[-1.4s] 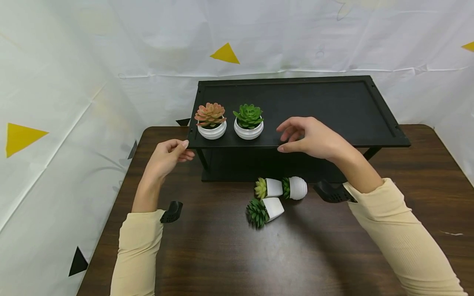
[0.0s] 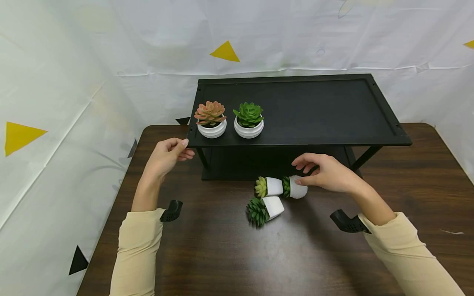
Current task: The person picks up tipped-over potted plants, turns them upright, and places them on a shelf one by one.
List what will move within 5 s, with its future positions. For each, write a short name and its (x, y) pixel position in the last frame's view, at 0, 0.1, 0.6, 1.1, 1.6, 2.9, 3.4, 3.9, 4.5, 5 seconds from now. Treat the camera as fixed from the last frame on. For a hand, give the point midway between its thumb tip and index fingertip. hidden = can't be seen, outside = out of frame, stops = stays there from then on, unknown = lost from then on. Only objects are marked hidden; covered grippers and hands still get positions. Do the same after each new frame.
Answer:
green succulent in round white pot: (295, 187) (295, 187) (295, 187) (296, 188) (296, 187) (297, 188) (298, 188) (299, 188) (302, 188) (305, 189)
right hand: (294, 173) (295, 175) (298, 180) (296, 183) (295, 183) (298, 186) (300, 187) (302, 187) (305, 188) (306, 189)

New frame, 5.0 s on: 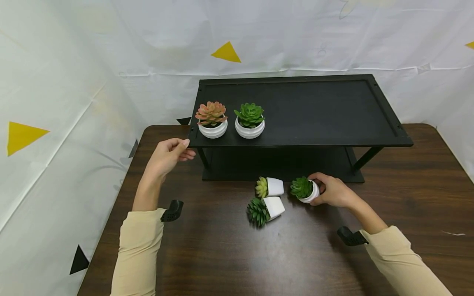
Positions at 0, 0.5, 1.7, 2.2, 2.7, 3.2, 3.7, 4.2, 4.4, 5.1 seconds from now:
green succulent in round white pot: (306, 190) (309, 190) (315, 193) (314, 193) (313, 193) (314, 193) (315, 193) (314, 193) (314, 192) (315, 186)

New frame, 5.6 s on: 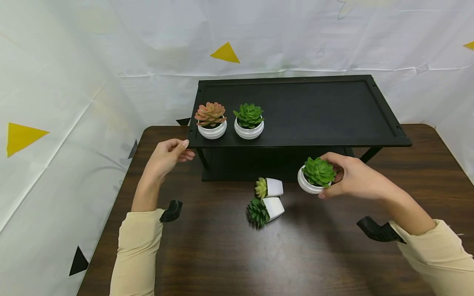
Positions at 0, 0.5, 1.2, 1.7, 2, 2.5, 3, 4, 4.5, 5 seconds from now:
green succulent in round white pot: (315, 176) (313, 163) (304, 148) (297, 136) (294, 132) (291, 127) (288, 125) (286, 121) stops
right hand: (314, 179) (311, 169) (303, 153) (296, 142) (293, 137) (291, 131) (290, 127) (288, 121) (288, 124) (293, 123)

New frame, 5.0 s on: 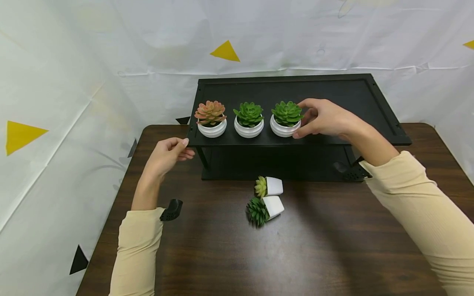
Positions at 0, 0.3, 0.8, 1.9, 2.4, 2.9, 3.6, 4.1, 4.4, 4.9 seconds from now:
right hand: (293, 122) (298, 124) (304, 130) (305, 150) (297, 170) (285, 187) (274, 203) (269, 205) stops

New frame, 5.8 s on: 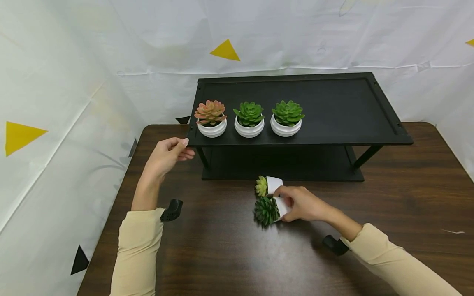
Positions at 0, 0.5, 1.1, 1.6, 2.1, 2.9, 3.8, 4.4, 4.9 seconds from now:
dark green succulent in square white pot: (272, 209) (278, 207) (292, 205) (297, 204) (297, 205) (300, 203) (309, 192) (311, 184) (316, 171)
right hand: (278, 205) (285, 203) (298, 203) (301, 202) (299, 203) (303, 204) (312, 196) (315, 188) (320, 175)

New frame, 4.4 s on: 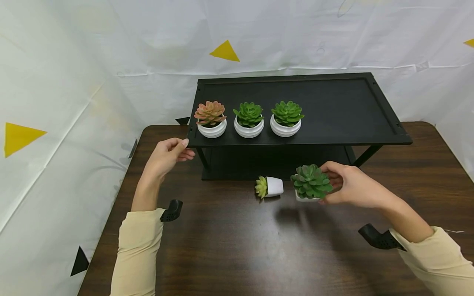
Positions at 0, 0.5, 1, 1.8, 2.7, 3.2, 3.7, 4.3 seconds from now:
dark green succulent in square white pot: (310, 184) (316, 170) (320, 151) (327, 133) (329, 124) (328, 120) (327, 115) (327, 114)
right hand: (315, 188) (319, 175) (325, 159) (332, 141) (332, 130) (332, 125) (333, 119) (332, 117)

